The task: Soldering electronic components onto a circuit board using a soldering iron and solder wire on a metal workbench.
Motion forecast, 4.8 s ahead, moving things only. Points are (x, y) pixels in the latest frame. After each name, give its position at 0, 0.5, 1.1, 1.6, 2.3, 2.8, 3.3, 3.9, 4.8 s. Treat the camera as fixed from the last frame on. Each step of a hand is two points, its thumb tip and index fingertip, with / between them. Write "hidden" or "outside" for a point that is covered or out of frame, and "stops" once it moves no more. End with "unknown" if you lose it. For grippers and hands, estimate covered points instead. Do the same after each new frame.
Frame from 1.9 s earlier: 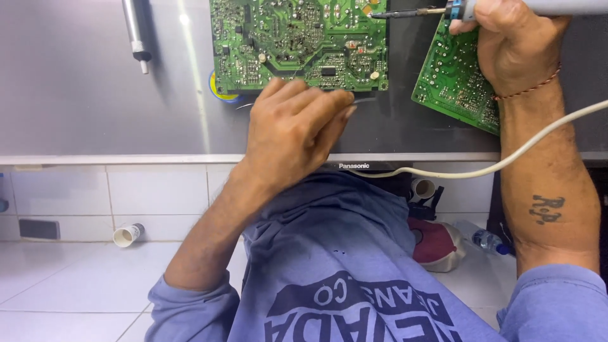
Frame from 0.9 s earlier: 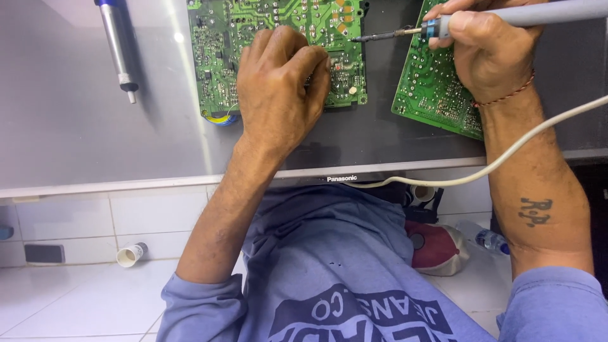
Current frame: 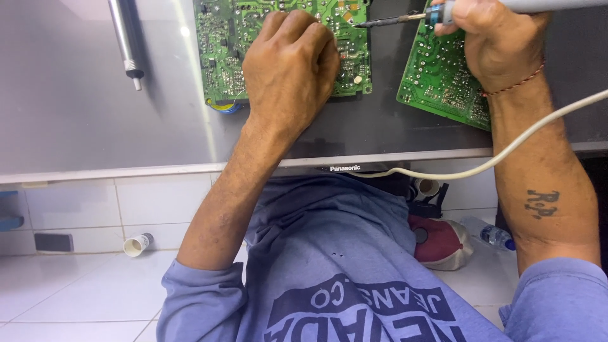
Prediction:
grey soldering iron: (480, 10) (479, 4) (483, 1) outside (507, 39) (466, 142) (441, 150) (424, 140) (417, 139)
thin solder wire strand: hidden hidden hidden hidden (286, 41) (241, 76) (248, 90) (219, 114) (232, 125)
green circuit board with orange pads: (282, 40) (282, 40) (282, 40) (282, 40) (282, 40) (282, 40) (282, 40) (282, 40) (284, 69)
left hand: (323, 38)/(321, 50) (325, 41)/(324, 52) (305, 13)/(304, 24) (309, 9)/(306, 18) (274, 45)/(275, 48) (230, 86)/(235, 79) (239, 97)/(245, 99) (212, 118)/(215, 114) (227, 129)/(229, 129)
right hand: (460, 10)/(457, 15) (453, 2)/(450, 4) outside outside (500, 27)/(503, 10) (460, 130)/(461, 114) (436, 144)/(435, 128) (411, 132)/(412, 116) (406, 133)/(407, 119)

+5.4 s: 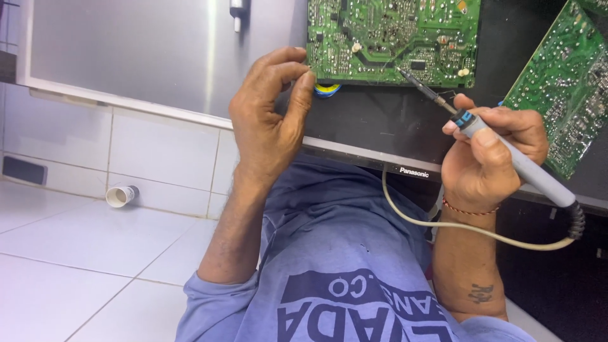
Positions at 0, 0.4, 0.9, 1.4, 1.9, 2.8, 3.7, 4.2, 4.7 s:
grey soldering iron: (492, 144) (490, 144) (507, 135) (518, 14) (506, 12) (487, 10) (479, 15) stops
thin solder wire strand: (313, 68) (296, 62) (264, 12) outside (330, 8) (341, 19) stops
blue and yellow solder spool: (326, 88) (322, 86) (292, 72) (296, 80) stops
left hand: (307, 74)/(311, 74) (289, 61)/(292, 60) (251, 17)/(260, 12) (327, 6)/(324, 15) (321, 14)/(320, 23) (320, 25)/(323, 30) (313, 27)/(305, 37) (315, 25)/(312, 35) (315, 24)/(311, 34)
right hand: (481, 132)/(487, 119) (479, 133)/(486, 119) (494, 122)/(508, 108) (506, 3)/(506, 8) outside (465, 5)/(473, 13) (461, 11)/(471, 5) stops

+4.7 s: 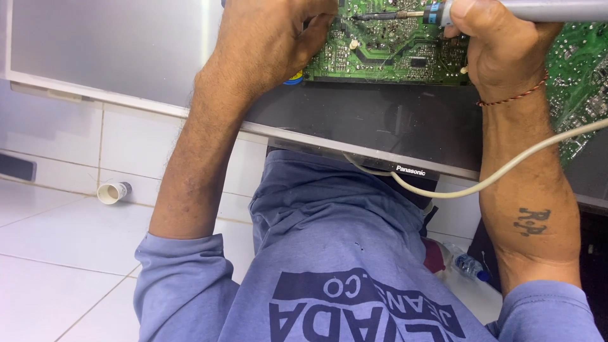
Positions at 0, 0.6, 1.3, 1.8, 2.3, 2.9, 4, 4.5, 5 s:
right hand: (460, 8)/(472, 0) (458, 8)/(468, 7) (460, 9)/(465, 19) (460, 6)/(468, 9) unknown

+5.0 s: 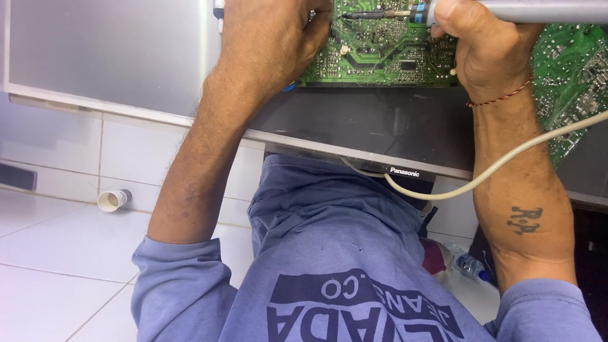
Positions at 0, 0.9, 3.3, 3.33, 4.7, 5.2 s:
left hand: (311, 12)/(309, 23) (311, 22)/(315, 25) outside/(288, 29) outside/(288, 29) unknown
right hand: (444, 10)/(452, 22) (438, 7)/(449, 3) outside outside (444, 2)/outside (442, 1)/outside

